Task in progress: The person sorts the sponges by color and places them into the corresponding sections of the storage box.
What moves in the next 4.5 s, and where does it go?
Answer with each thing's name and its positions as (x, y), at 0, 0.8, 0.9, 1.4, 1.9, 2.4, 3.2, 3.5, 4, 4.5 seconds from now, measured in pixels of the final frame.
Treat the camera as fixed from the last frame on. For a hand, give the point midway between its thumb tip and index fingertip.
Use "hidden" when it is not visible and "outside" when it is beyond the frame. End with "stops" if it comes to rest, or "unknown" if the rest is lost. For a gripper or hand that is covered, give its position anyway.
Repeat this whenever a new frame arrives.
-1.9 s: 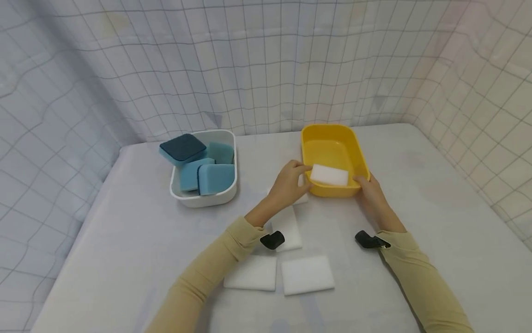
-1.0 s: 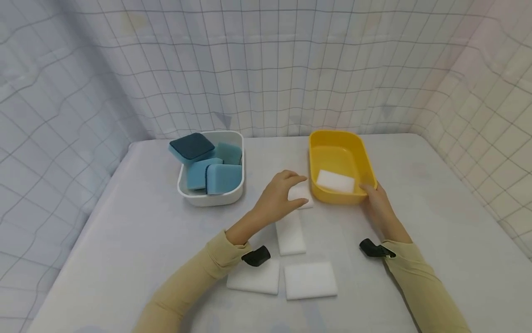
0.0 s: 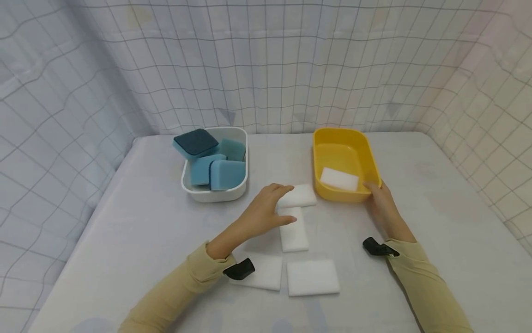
white rectangular sponge: (260, 274) (260, 274) (260, 274) (260, 274) (260, 274) (260, 274) (257, 268) (256, 264) (260, 250) (266, 241)
left hand: (286, 203) (271, 231) (270, 235) (258, 256) (247, 266) (242, 271) (236, 268) (236, 265) (239, 250) (245, 242)

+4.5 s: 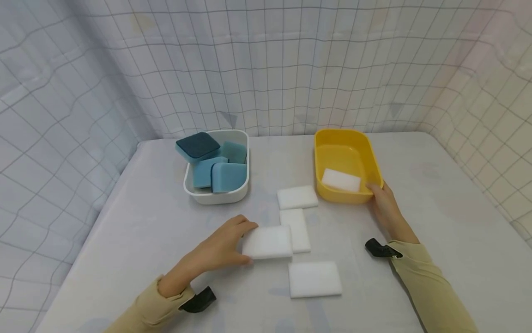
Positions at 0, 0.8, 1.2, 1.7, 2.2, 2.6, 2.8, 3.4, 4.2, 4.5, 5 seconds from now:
white rectangular sponge: (267, 242) (275, 229) (280, 223) (286, 217) (295, 209) (301, 204) (303, 202) (311, 194) (319, 189) (322, 186) (329, 182)
left hand: (246, 243) (254, 231) (258, 224) (265, 218) (273, 211) (279, 206) (281, 204) (290, 197) (298, 192) (302, 190) (309, 185)

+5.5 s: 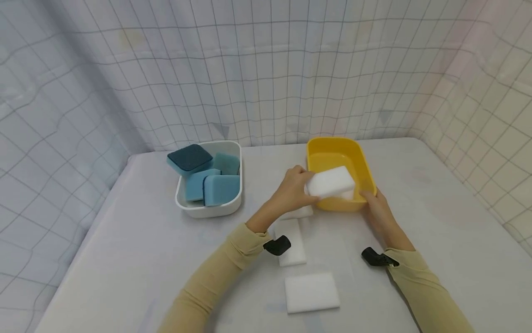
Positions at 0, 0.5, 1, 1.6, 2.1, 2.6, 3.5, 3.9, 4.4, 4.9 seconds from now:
white rectangular sponge: (330, 182) (337, 179) (340, 172) (338, 186) stops
left hand: (310, 188) (316, 186) (317, 177) (312, 174) (301, 181) (287, 190) (284, 207) stops

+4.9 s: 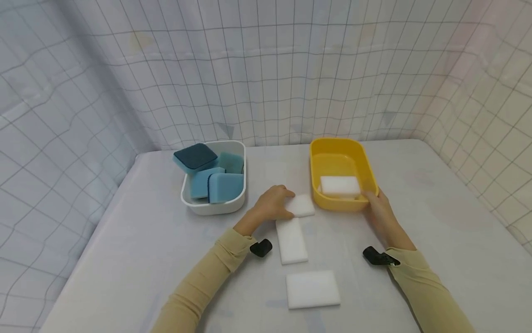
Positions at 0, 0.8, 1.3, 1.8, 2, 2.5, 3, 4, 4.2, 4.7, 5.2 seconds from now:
white rectangular sponge: (299, 205) (298, 203) (296, 201) (293, 191) (293, 189) (301, 182) (311, 181) (341, 183) (346, 184) (348, 187) (347, 180)
left hand: (286, 206) (285, 203) (282, 201) (280, 192) (281, 190) (287, 183) (298, 181) (326, 183) (332, 183) (334, 186) (333, 179)

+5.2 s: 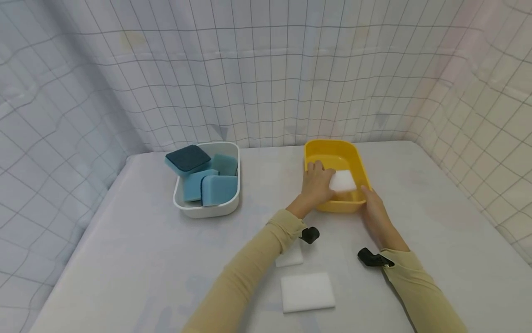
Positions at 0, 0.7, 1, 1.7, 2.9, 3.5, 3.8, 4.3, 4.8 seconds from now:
white rectangular sponge: (290, 254) (290, 254) (290, 254) (290, 254) (294, 244) (294, 246) (289, 249) (281, 248) (277, 245)
left hand: (327, 181) (313, 175) (295, 181) (277, 232) (275, 246) (275, 245) (273, 246) (269, 246) (269, 240)

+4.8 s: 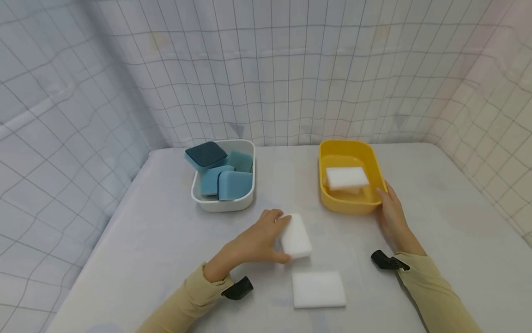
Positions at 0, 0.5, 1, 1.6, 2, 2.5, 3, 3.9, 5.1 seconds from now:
white rectangular sponge: (296, 236) (300, 232) (307, 228) (315, 217) (326, 208) (340, 200) (346, 195) (343, 183) (338, 185)
left hand: (282, 237) (287, 232) (294, 229) (303, 219) (313, 210) (326, 201) (332, 197) (336, 184) (327, 207)

